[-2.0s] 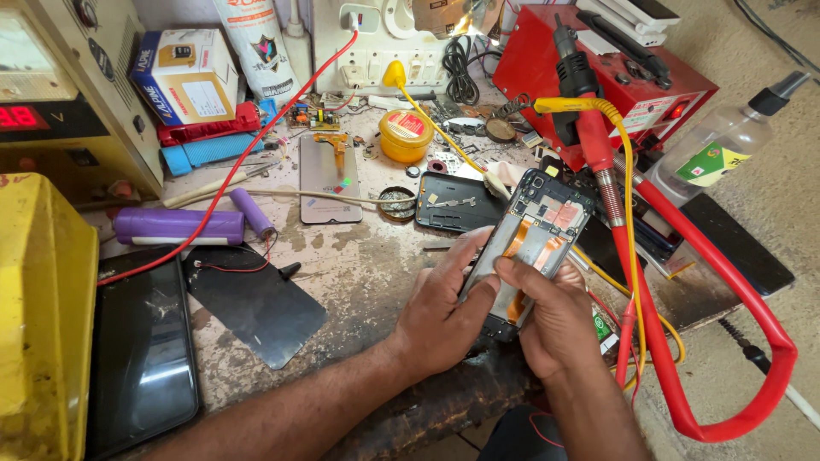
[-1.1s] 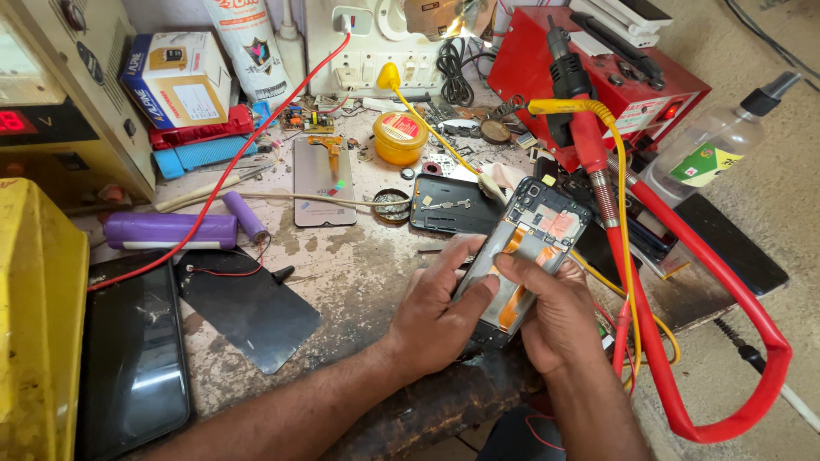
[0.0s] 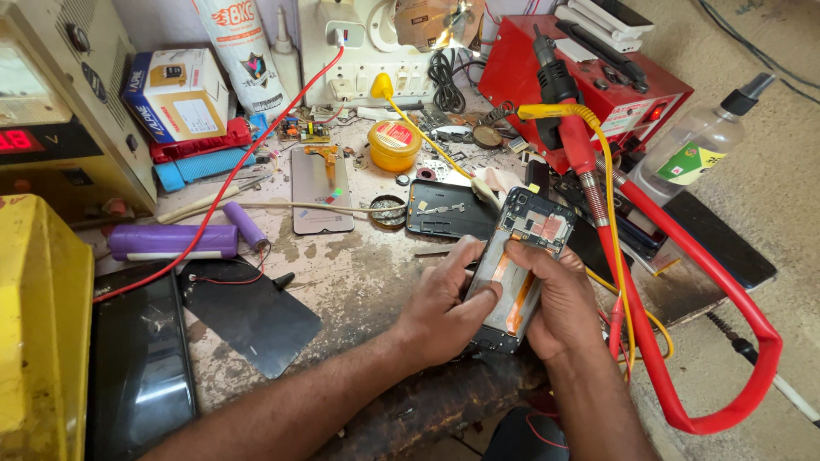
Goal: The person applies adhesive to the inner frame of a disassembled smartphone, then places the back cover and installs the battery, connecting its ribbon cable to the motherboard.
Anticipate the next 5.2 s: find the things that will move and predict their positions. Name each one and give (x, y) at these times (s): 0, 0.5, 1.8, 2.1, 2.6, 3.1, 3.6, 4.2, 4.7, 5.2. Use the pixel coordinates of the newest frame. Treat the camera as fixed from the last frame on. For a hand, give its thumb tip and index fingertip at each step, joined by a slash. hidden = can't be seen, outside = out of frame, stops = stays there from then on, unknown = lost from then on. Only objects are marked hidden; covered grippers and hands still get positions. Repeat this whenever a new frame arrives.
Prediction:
disassembled smartphone: (519, 268) (512, 269) (424, 232) (407, 227) (410, 231) (407, 231) (408, 233) (411, 230) (417, 236) (429, 236)
yellow-edged battery with green sticker: hidden hidden hidden hidden hidden (503, 161) (503, 199) (552, 192) (475, 298) (445, 262)
silver-white phone battery: hidden hidden hidden hidden (454, 170) (487, 124) (478, 180) (460, 189) stops
pale pink cloth: (498, 182) (498, 182) (493, 185) (496, 187) (503, 191) (513, 197) stops
left hand: (498, 286)/(499, 262) (487, 277)/(482, 272) (410, 213)/(413, 211) (390, 206)/(395, 206) (393, 209)/(402, 211) (388, 207)/(398, 206) (390, 205)/(400, 202) (391, 211)/(396, 204) (403, 219)/(406, 214) (403, 219)/(408, 206)
right hand: (513, 249)/(517, 235) (506, 245)/(510, 230) (492, 178)/(498, 159) (501, 161)/(500, 150) (461, 167)/(460, 164) (517, 103)/(522, 94) (519, 157)/(521, 149) (573, 201)/(605, 178) (470, 272)/(479, 253) (421, 289)/(451, 223)

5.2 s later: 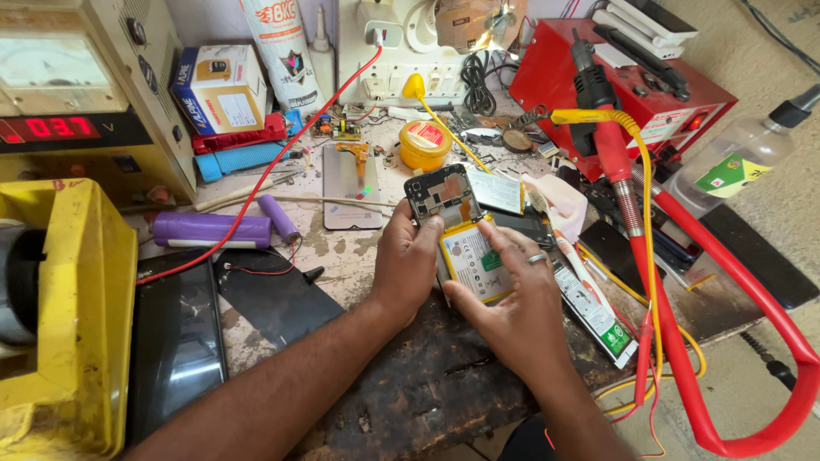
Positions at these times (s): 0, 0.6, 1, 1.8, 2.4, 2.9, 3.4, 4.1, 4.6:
disassembled smartphone: (461, 236) (464, 232) (468, 241) (484, 257) (469, 235) (473, 238) (480, 251) (480, 255) (480, 263)
yellow-edged battery with green sticker: (478, 262) (472, 246) (474, 254) (487, 272) (476, 249) (480, 251) (483, 266) (484, 269) (484, 276)
left hand: (436, 218)/(441, 205) (450, 220)/(461, 204) (457, 226)/(464, 214) (484, 252)/(485, 230) (466, 227)/(470, 214) (479, 238)/(481, 232) (486, 250)/(489, 235) (488, 258)/(489, 241) (486, 260)/(484, 249)
right hand: (452, 287)/(486, 224) (456, 273)/(482, 225) (498, 258)/(487, 247) (504, 232)/(508, 216) (513, 268)/(499, 253) (513, 271)/(499, 259) (495, 227)/(502, 216) (500, 229)/(500, 217) (517, 249)/(500, 225)

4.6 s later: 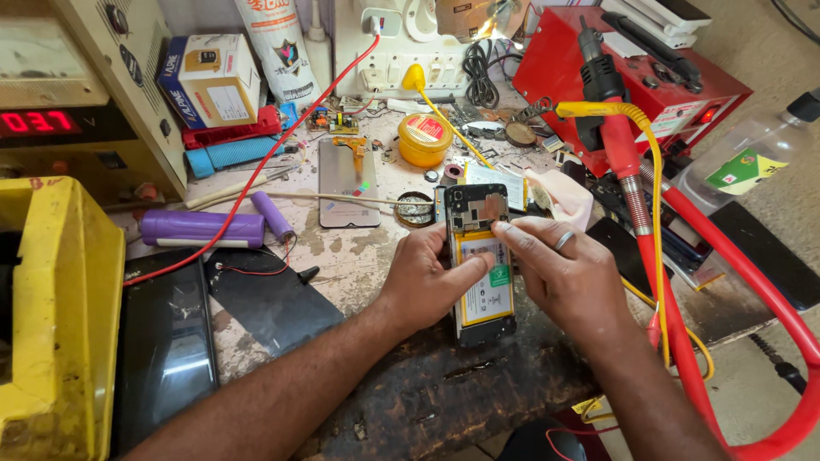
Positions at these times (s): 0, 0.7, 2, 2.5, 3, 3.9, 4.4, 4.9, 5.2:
disassembled smartphone: (480, 264) (481, 256) (480, 246) (479, 246) (486, 250) (489, 261) stops
yellow-edged battery with green sticker: (484, 278) (485, 269) (485, 260) (484, 260) (491, 264) (490, 276) stops
left hand: (487, 261)/(485, 249) (488, 249)/(490, 237) (483, 246)/(491, 238) (484, 243)/(491, 240) (491, 252)/(498, 244) (496, 265)/(498, 249) stops
right hand: (519, 249)/(502, 225) (526, 251)/(530, 223) (525, 294)/(514, 265) (523, 297)/(510, 268) (521, 263)/(544, 228) (513, 244)/(511, 222) (506, 249)/(509, 227) (507, 238)/(511, 227) (506, 238)/(511, 225)

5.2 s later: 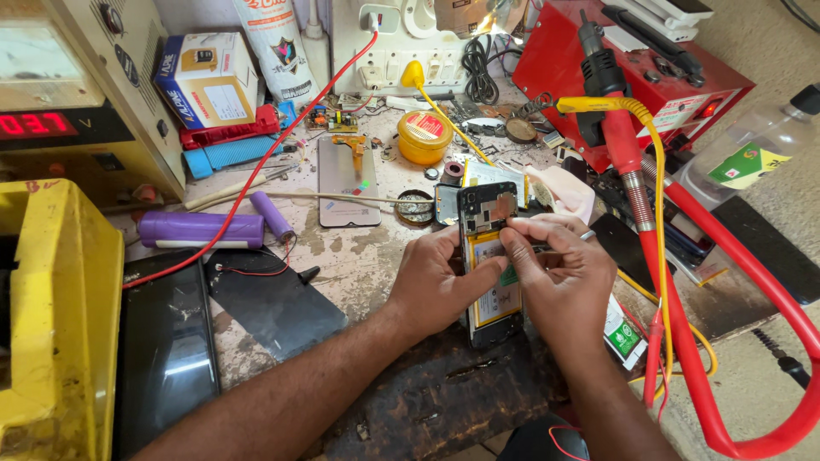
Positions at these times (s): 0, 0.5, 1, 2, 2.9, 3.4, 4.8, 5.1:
left hand: (499, 266)/(495, 249) (496, 264)/(495, 249) (497, 264)/(496, 251) (489, 253)/(494, 240) (498, 268)/(500, 244) (500, 267)/(503, 243) (488, 249)/(489, 231) (479, 238)/(481, 232)
right hand: (509, 236)/(514, 223) (515, 245)/(509, 225) (528, 249)/(508, 227) (512, 259)/(494, 222) (512, 234)/(509, 223) (515, 232)/(504, 223) (508, 279)/(497, 266) (504, 297)/(532, 244)

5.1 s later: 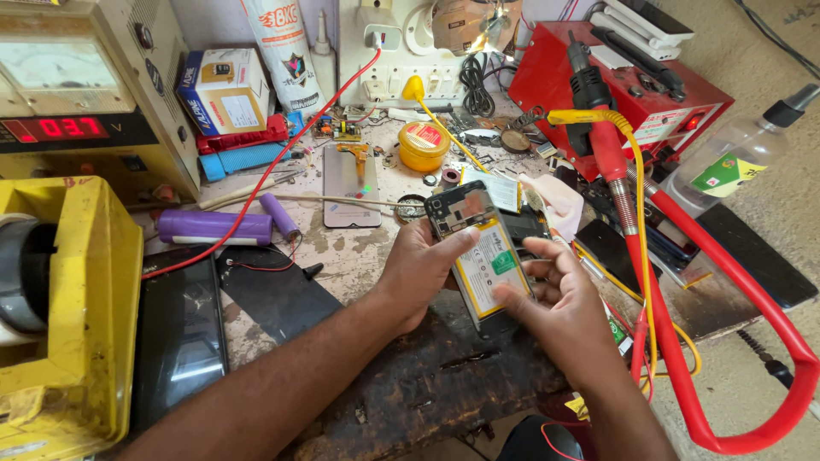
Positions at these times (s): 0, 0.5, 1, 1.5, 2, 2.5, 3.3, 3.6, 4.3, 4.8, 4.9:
disassembled smartphone: (479, 257) (468, 296) (464, 291) (442, 259) (379, 194) (382, 193) (507, 278) (520, 273) (496, 291) (472, 308) (454, 314)
yellow-edged battery with green sticker: (488, 270) (480, 302) (476, 295) (459, 261) (394, 190) (398, 188) (517, 280) (528, 276) (504, 292) (481, 308) (464, 315)
pale pink cloth: (557, 202) (557, 202) (557, 202) (555, 193) (537, 221) (559, 283) (591, 251) stops
flat black phone-shaped sheet: (278, 295) (278, 295) (278, 295) (278, 295) (278, 295) (278, 295) (278, 295) (392, 322) (375, 291) (382, 301) (370, 297)
left hand: (473, 234)/(475, 230) (444, 273)/(437, 260) (439, 297)/(428, 260) (424, 266)/(409, 235) (361, 212)/(335, 184) (364, 208)/(340, 180) (361, 340)/(308, 299) (486, 437)/(435, 343) (427, 368)/(388, 281) (387, 333)/(379, 259) (392, 336)/(381, 256)
right hand: (495, 288)/(522, 242) (482, 349)/(508, 269) (511, 304)/(507, 283) (575, 211)/(578, 200) (556, 233)/(562, 232) (583, 262)/(588, 246) (556, 290)/(546, 263) (567, 289)/(557, 263) (538, 300)/(532, 276) (517, 308)/(505, 285) (494, 311)/(486, 289)

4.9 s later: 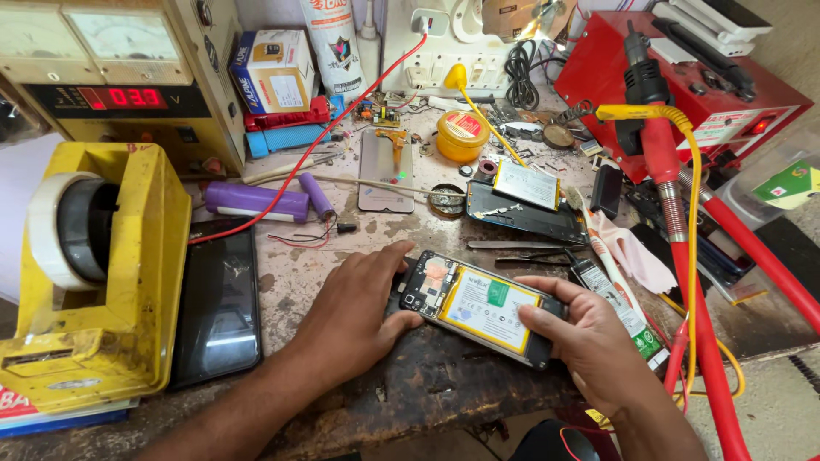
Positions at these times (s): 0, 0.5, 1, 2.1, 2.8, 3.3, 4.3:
disassembled smartphone: (480, 307) (464, 302) (461, 303) stops
yellow-edged battery with green sticker: (491, 309) (475, 302) stops
small silver metal bracket: (497, 211) (497, 211) (494, 212) hidden (475, 257) (455, 236) (463, 242)
left hand: (417, 322)/(412, 242) (427, 332)/(424, 249) (421, 342)/(419, 252) (416, 339)/(430, 242) (413, 291)/(430, 279) (433, 256)/(437, 234) (408, 251)/(406, 236)
right hand: (522, 309)/(515, 286) (475, 348)/(500, 266) (523, 212)/(517, 201) (508, 177)/(502, 158) (493, 230)/(485, 220) (500, 228)/(496, 225) (472, 245)/(468, 233)

